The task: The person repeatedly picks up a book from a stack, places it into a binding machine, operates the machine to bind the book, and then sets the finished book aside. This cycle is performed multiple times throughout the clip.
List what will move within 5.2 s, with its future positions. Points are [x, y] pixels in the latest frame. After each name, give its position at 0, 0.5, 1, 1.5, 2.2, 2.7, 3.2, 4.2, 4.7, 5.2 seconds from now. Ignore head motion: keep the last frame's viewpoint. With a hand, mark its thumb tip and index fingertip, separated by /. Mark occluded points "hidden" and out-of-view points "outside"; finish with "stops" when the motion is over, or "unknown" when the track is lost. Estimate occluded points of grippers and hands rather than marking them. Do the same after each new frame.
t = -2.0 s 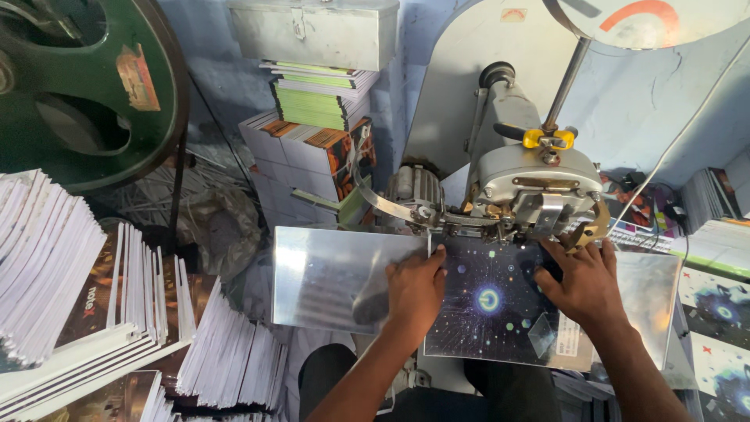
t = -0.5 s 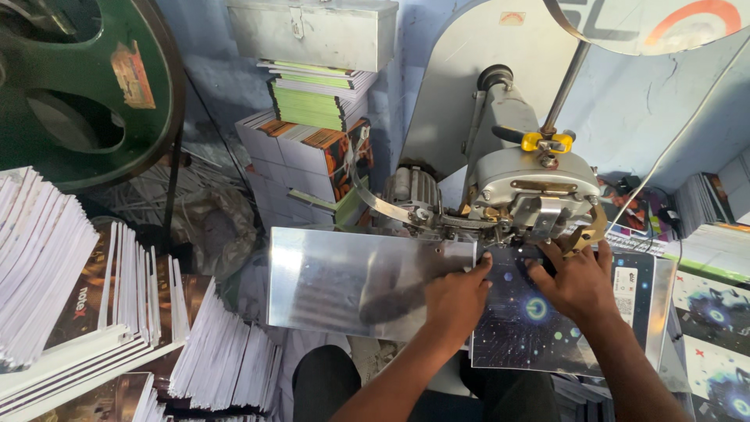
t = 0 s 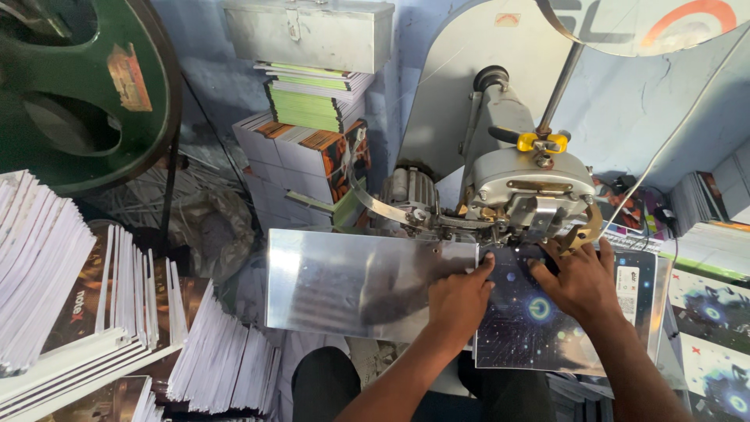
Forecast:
dark blue and white notebook with a face on the cover: [562, 309] [564, 312] [566, 309] [575, 312] [631, 314] [658, 322] [691, 312] [741, 323] [737, 327] [743, 319]
left hand: [493, 285]/[494, 258] [494, 288]/[494, 261] [495, 299]/[496, 259] [497, 311]/[496, 262] [524, 323]/[515, 309] [589, 359]/[581, 336] [748, 389]/[656, 300] [678, 300]/[694, 320] [670, 301]/[685, 311] [663, 292]/[672, 304]
right hand: [534, 266]/[544, 241] [534, 267]/[546, 246] [557, 288]/[557, 259] [577, 293]/[576, 252] [630, 287]/[631, 259] [688, 309]/[702, 298] [747, 347]/outside [718, 385]/[730, 354] outside outside

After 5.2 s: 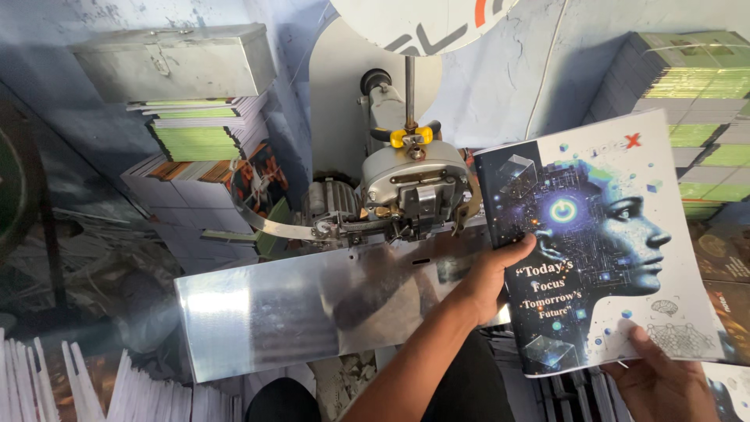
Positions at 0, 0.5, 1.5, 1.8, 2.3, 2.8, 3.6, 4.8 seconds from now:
dark blue and white notebook with a face on the cover: [595, 244] [646, 248] [577, 267] [568, 280] hidden hidden hidden hidden
left hand: [530, 238]/[543, 246] [520, 248]/[517, 241] [489, 263]/[496, 261] [485, 266]/[493, 264] [464, 262]/[469, 255] [412, 260]/[416, 249] [289, 268]/[289, 252] outside
right hand: [637, 328]/[646, 294] [688, 329]/[702, 305] [594, 286]/[610, 290] [592, 269]/[635, 266] [504, 268]/[517, 249] [423, 290]/[425, 262] [361, 292]/[357, 258] [318, 287]/[305, 252]

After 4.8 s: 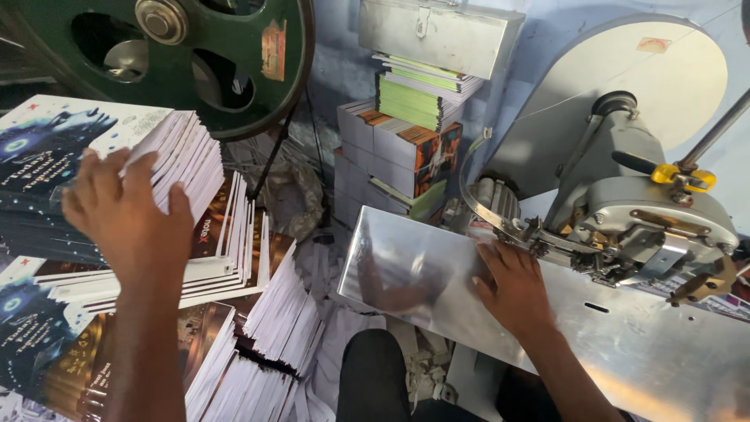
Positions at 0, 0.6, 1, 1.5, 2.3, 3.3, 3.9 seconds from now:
dark blue and white notebook with a face on the cover: [59, 150] [60, 151] [68, 158] [100, 175] [196, 203] [383, 258] [402, 261]
left hand: [174, 194]/[152, 174] [146, 211]/[84, 183] [132, 215]/[121, 198] [188, 216]/[189, 194] [303, 273]/[298, 243] [360, 218]/[360, 188] [391, 217]/[388, 192]
right hand: [478, 282]/[483, 245] [478, 280]/[483, 243] [463, 285]/[469, 250] [367, 237]/[373, 215] [296, 213]/[291, 207] [445, 272]/[439, 251] [470, 277]/[463, 261]

